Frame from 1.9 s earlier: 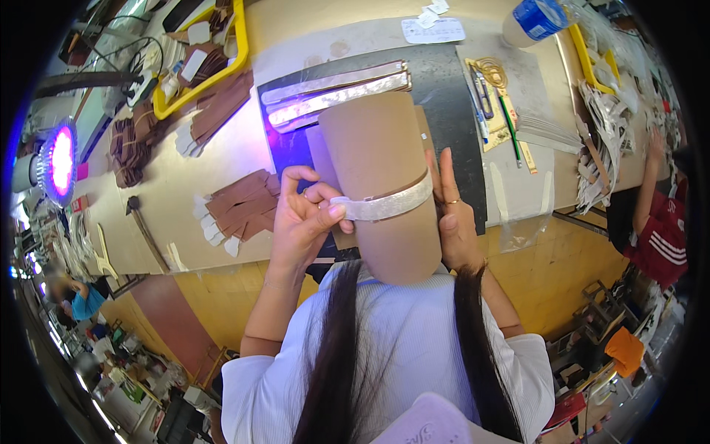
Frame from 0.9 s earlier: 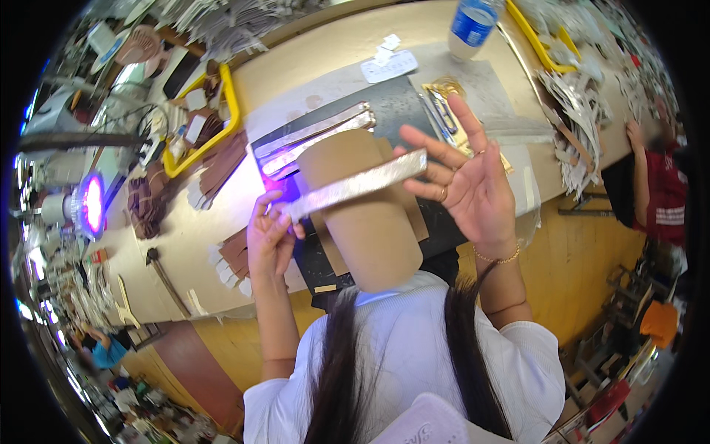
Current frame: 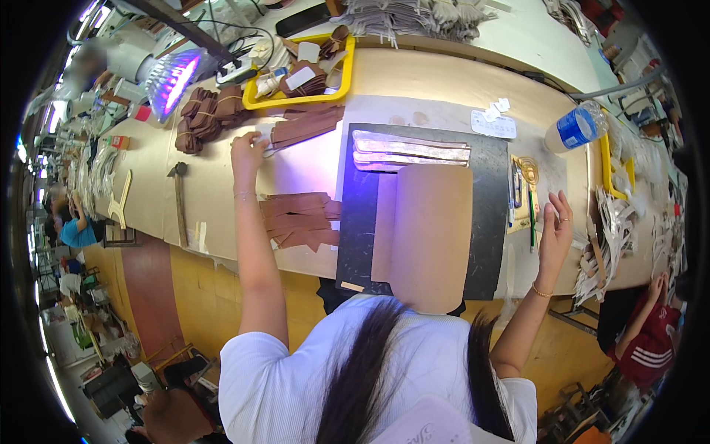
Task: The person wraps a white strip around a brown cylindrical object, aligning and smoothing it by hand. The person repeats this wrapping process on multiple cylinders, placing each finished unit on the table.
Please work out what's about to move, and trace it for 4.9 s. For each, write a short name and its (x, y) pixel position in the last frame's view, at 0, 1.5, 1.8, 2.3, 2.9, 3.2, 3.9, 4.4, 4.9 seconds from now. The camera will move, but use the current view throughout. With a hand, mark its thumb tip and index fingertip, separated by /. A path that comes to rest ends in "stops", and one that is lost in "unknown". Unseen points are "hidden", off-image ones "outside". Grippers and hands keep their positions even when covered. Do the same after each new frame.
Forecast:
brown strap with white tab: hidden (397, 142) (450, 252) (447, 253) (428, 250) (425, 250) (441, 248) stops
silvery white strip: hidden (556, 233) (557, 229) (487, 258) (443, 259) stops
left hand: (265, 140)/(257, 133) (301, 139)/(310, 112) (413, 234)/(419, 223) (400, 226)/(414, 227) (402, 248)/(412, 231) (402, 249)/(412, 231) (396, 244)/(404, 229) (391, 244)/(396, 230) (394, 238)/(394, 217)
right hand: (550, 206)/(551, 195) (549, 243)/(551, 235) (550, 243)/(553, 235) (490, 244)/(489, 237) (430, 250)/(437, 248) (429, 250)/(437, 248) (451, 263)/(457, 247) (450, 258)/(460, 244) (449, 256)/(470, 242)

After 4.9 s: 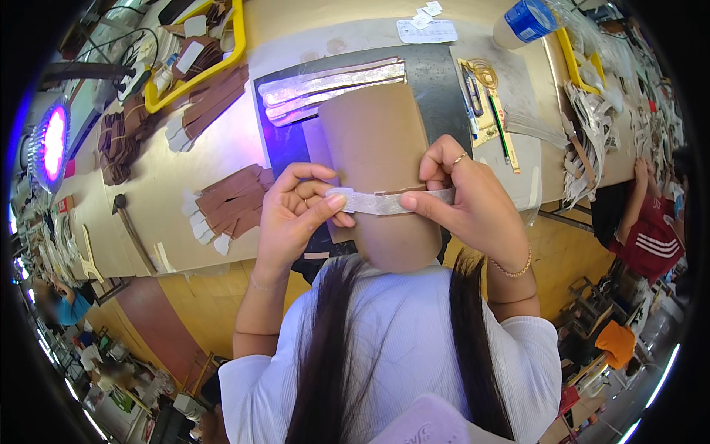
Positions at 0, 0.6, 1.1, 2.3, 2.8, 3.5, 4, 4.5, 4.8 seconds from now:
brown strap with white tab: (397, 193) (383, 200) (377, 199) (369, 204) (370, 203) (377, 203) (379, 185) (384, 196) (390, 193)
silvery white strip: (395, 204) (391, 208) (394, 205) (383, 209) (380, 209) (379, 209) (379, 191) (377, 201) (390, 199)
left hand: (336, 197)/(329, 172) (315, 200)/(300, 171) (317, 200)/(300, 171) (320, 203)/(299, 168) (318, 204)/(299, 170) (318, 203)/(300, 171) (318, 201)/(297, 179) (331, 205)/(303, 182) (333, 205)/(308, 184)
right hand: (407, 200)/(429, 176) (444, 195)/(452, 171) (448, 189)/(461, 173) (431, 178)/(449, 163) (428, 174)/(433, 161) (423, 175)/(429, 164) (464, 191)/(469, 143) (397, 280)/(384, 190) (466, 227)/(431, 162)

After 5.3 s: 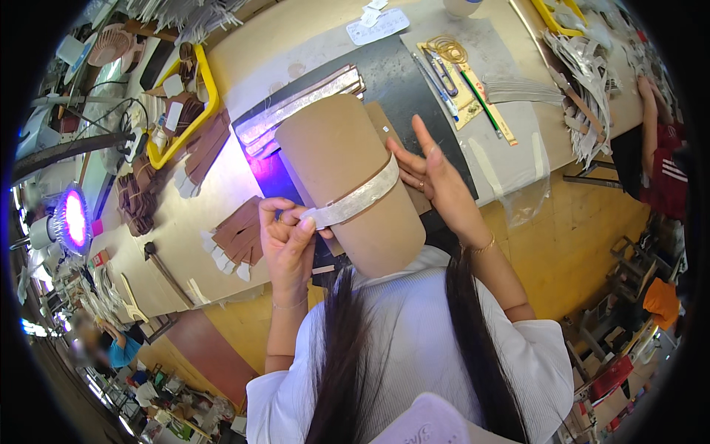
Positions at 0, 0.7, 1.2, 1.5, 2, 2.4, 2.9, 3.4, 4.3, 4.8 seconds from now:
brown strap with white tab: (364, 192) (343, 159) (300, 99) hidden hidden hidden hidden hidden hidden hidden
silvery white strip: (365, 198) (341, 154) (297, 100) stops
brown strap with white tab: hidden hidden hidden (219, 154) (215, 151) (172, 145) (391, 248) (374, 204) (388, 196) (391, 192)
silvery white strip: hidden hidden hidden hidden hidden hidden hidden (517, 98) (543, 113) (528, 95)
left hand: (309, 223)/(287, 203) (262, 193)/(249, 166) (233, 140)/(233, 136) (184, 176)/(177, 181) (184, 172)/(181, 177) (144, 168)/(141, 163) (261, 223)/(259, 207) (309, 216)/(310, 203) (325, 210)/(331, 195) (330, 208)/(338, 191)
right hand: (444, 144)/(419, 122) (440, 100)/(442, 32) (375, 67)/(374, 35) (459, 66)/(459, 51) (517, 91)/(519, 77) (514, 102)/(511, 89) (537, 93)/(534, 83) (509, 99)/(512, 93) (531, 103)/(535, 101) (518, 83)/(517, 79)

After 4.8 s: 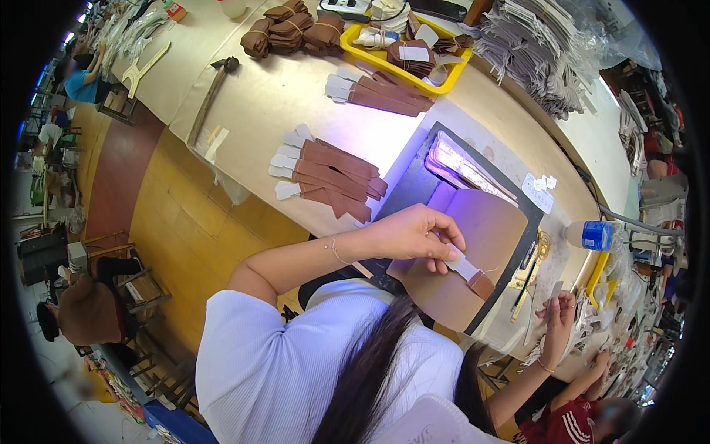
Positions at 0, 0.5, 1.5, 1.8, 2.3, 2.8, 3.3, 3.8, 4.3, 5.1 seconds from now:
silvery white strip: (551, 309) (502, 292) (480, 276) (487, 273) (486, 271) (482, 270) (523, 278) (478, 292) (474, 282) (477, 284)
brown strap with white tab: hidden (376, 94) (381, 96) (389, 92) (391, 90) (389, 86) (399, 88) (399, 88) (399, 88) hidden
left hand: (455, 256)/(460, 251) (448, 248)/(454, 239) (336, 91)/(331, 82) (363, 68)/(356, 65) (365, 68)/(362, 68) (345, 66)/(338, 59) (437, 216)/(438, 208) (459, 258)/(462, 258) (458, 246)/(458, 252) (447, 257)/(452, 245)
right hand: (555, 299)/(555, 296) (501, 293)/(502, 283) (484, 274)/(483, 267) (488, 274)/(489, 265) (488, 272)/(489, 263) (486, 273)/(486, 263) (527, 278)/(526, 267) (483, 287)/(483, 288) (475, 278)/(478, 279) (482, 289)/(488, 277)

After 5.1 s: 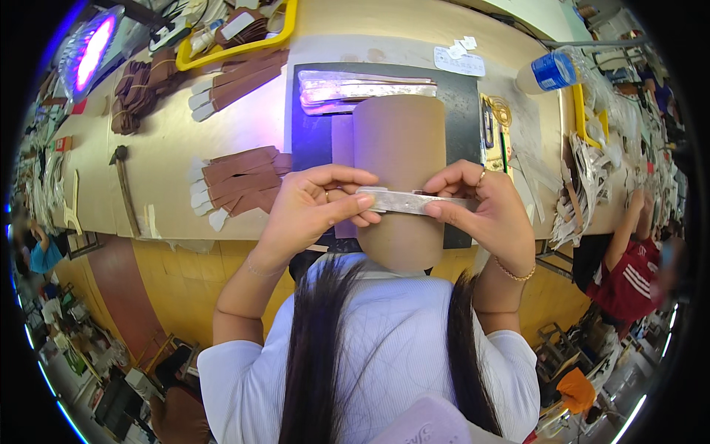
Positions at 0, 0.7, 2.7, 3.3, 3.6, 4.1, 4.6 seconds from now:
brown strap with white tab: (419, 194) (417, 199) (391, 220) (418, 193) (405, 197) (408, 211) (381, 70)
silvery white strip: (422, 204) (413, 208) (383, 215) (419, 189) (401, 204) (407, 208) (381, 67)
left hand: (367, 197)/(371, 178) (361, 196)/(346, 162) (330, 196)/(317, 162) (341, 201)/(318, 170) (347, 196)/(325, 168) (348, 193)/(354, 177) (310, 68)/(315, 57)
right hand: (429, 207)/(432, 189) (426, 207)/(440, 184) (428, 223)/(425, 203) (375, 275)/(370, 198) (443, 223)/(446, 169) (485, 160)/(455, 142) (451, 74)/(447, 69)

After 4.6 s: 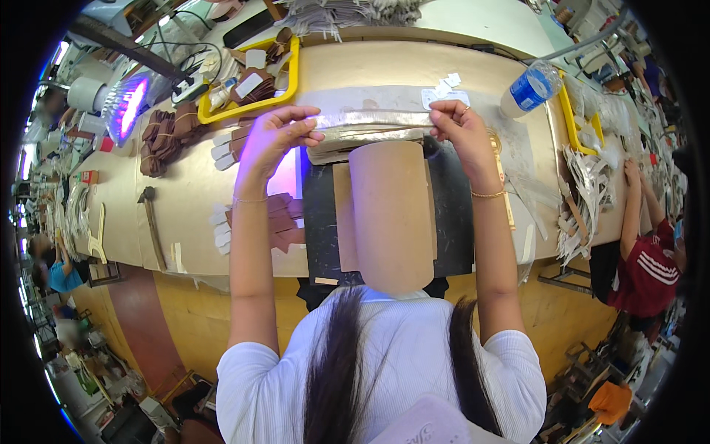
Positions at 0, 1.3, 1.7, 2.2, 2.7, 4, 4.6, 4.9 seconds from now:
silvery white strip: (373, 118) (363, 132) stops
brown strap with white tab: hidden (261, 224) (262, 225) (314, 207) (419, 226) (410, 225) stops
silvery white strip: hidden (533, 200) (531, 189) (532, 172) (463, 224) (405, 230) stops
left hand: (313, 124)/(317, 113) (211, 226)/(211, 227) (230, 237)/(218, 240) (245, 234)/(246, 212) (363, 208)/(379, 211) (368, 232)/(375, 214) (357, 230)/(350, 204) (357, 231)/(345, 203)
right hand: (434, 116)/(431, 111) (532, 199)/(537, 199) (532, 190)/(537, 191) (535, 180)/(540, 181) (476, 214)/(476, 210) (409, 228)/(415, 224) (419, 226)/(430, 212) (419, 229)/(433, 215)

